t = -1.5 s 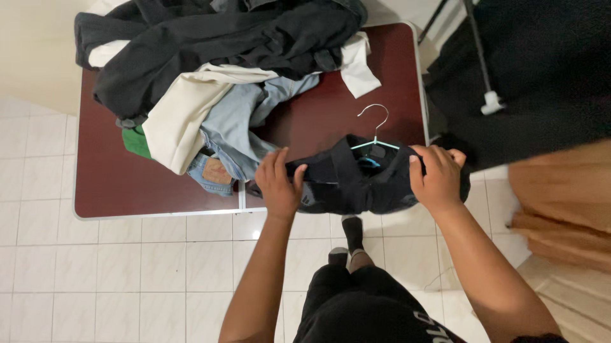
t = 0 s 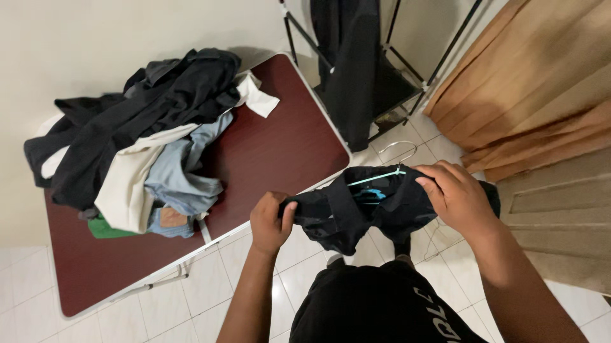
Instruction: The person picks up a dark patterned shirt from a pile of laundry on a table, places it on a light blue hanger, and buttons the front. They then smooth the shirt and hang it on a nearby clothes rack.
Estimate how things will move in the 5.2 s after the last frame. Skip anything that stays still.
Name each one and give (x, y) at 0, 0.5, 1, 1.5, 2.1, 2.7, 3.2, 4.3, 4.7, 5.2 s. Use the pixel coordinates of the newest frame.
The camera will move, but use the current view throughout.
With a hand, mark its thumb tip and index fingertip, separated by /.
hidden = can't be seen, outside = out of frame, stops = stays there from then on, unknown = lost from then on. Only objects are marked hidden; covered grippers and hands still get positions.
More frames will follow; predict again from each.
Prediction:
dark patterned shirt: (377, 212) (426, 148) (456, 119) (490, 128) (483, 118) (461, 81) (441, 84) (457, 30) (444, 31) (435, 12)
light blue hanger: (387, 174) (428, 129) (463, 102) (473, 99) (464, 82) (447, 36) (422, 36) outside outside outside
left hand: (296, 201)/(289, 198) (386, 146)/(374, 135) (420, 111)/(406, 106) (431, 102)/(416, 96) (434, 81)/(417, 58) (438, 91)/(413, 65) (417, 103)/(394, 80) (412, 107)/(389, 88) (413, 104)/(390, 81) (418, 101)/(398, 74)
right hand: (418, 181)/(415, 168) (459, 133)/(457, 123) (501, 117)/(494, 104) (536, 127)/(534, 135) (521, 121)/(518, 128) (488, 90)/(483, 92) (457, 92)/(456, 97) (463, 16)/(460, 21) outside/(442, 2) outside

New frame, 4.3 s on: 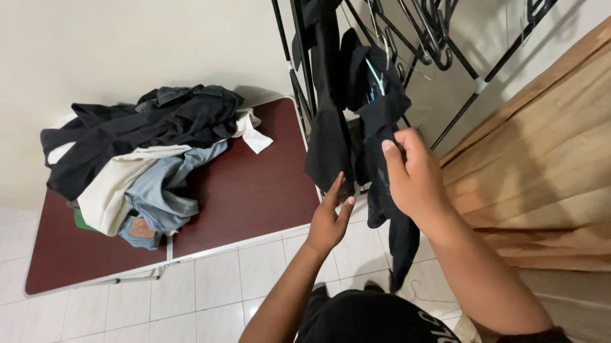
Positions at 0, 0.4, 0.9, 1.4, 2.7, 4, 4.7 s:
dark patterned shirt: (384, 152) (374, 147) (370, 127) (374, 93) (391, 89) (373, 46) (364, 47)
light blue hanger: (376, 78) (365, 56) (367, 33) outside outside outside outside
left hand: (353, 198)/(340, 173) (353, 196)/(341, 168) (355, 196)/(346, 165) (375, 187)/(357, 147) (382, 166)/(359, 132) (388, 154)/(368, 122) (376, 150)/(369, 144)
right hand: (388, 144)/(390, 144) (377, 121)/(380, 123) (374, 98)/(380, 99) (365, 68)/(371, 66) (385, 49)/(389, 50) (358, 43)/(361, 26) (356, 48)/(356, 31)

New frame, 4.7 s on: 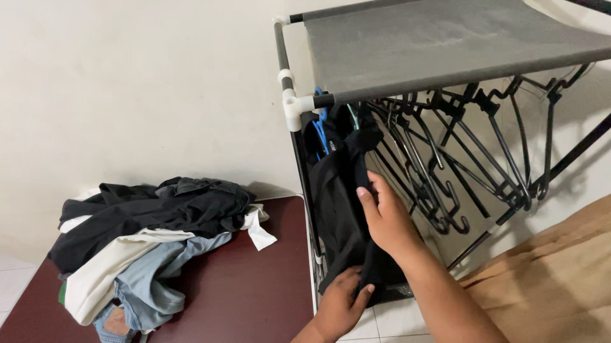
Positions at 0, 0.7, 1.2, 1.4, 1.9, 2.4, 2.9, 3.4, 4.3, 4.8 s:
dark patterned shirt: (368, 195) (370, 209) (366, 208) (364, 211) (364, 200) (370, 203) (393, 287) stops
light blue hanger: (354, 117) (366, 119) (361, 120) (359, 118) (362, 115) (373, 119) (373, 119) hidden hidden hidden
left hand: (371, 287)/(365, 277) (364, 288)/(354, 264) (366, 297)/(359, 274) (368, 299)/(361, 279) (367, 302)/(361, 284) (375, 316)/(364, 300) (370, 329)/(360, 327) (348, 324)/(349, 317) (256, 333)/(255, 320) (205, 317)/(207, 306)
right hand: (361, 189)/(364, 173) (374, 191)/(377, 173) (369, 192)/(375, 173) (369, 192)/(373, 172) (365, 201)/(379, 165) (369, 235)/(389, 199) (375, 274)/(391, 247) (369, 321)/(370, 317) (314, 334)/(314, 327) (253, 307)/(257, 300)

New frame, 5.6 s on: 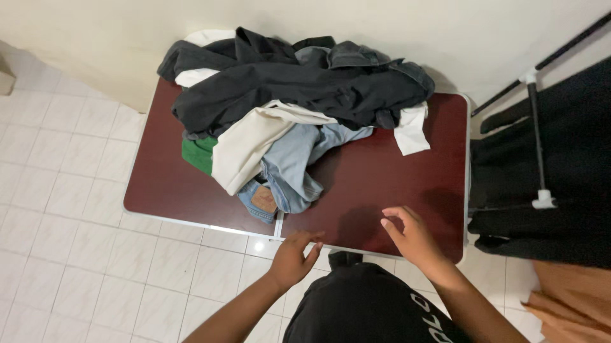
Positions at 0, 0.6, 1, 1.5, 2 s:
left hand: (320, 244)/(322, 232) (307, 203)/(304, 194) (274, 193)/(271, 185) (252, 174)/(236, 157) (259, 168)/(242, 148)
right hand: (383, 221)/(384, 211) (376, 196)/(376, 189) (352, 194)/(352, 187) (314, 180)/(317, 175) (358, 121)/(365, 108)

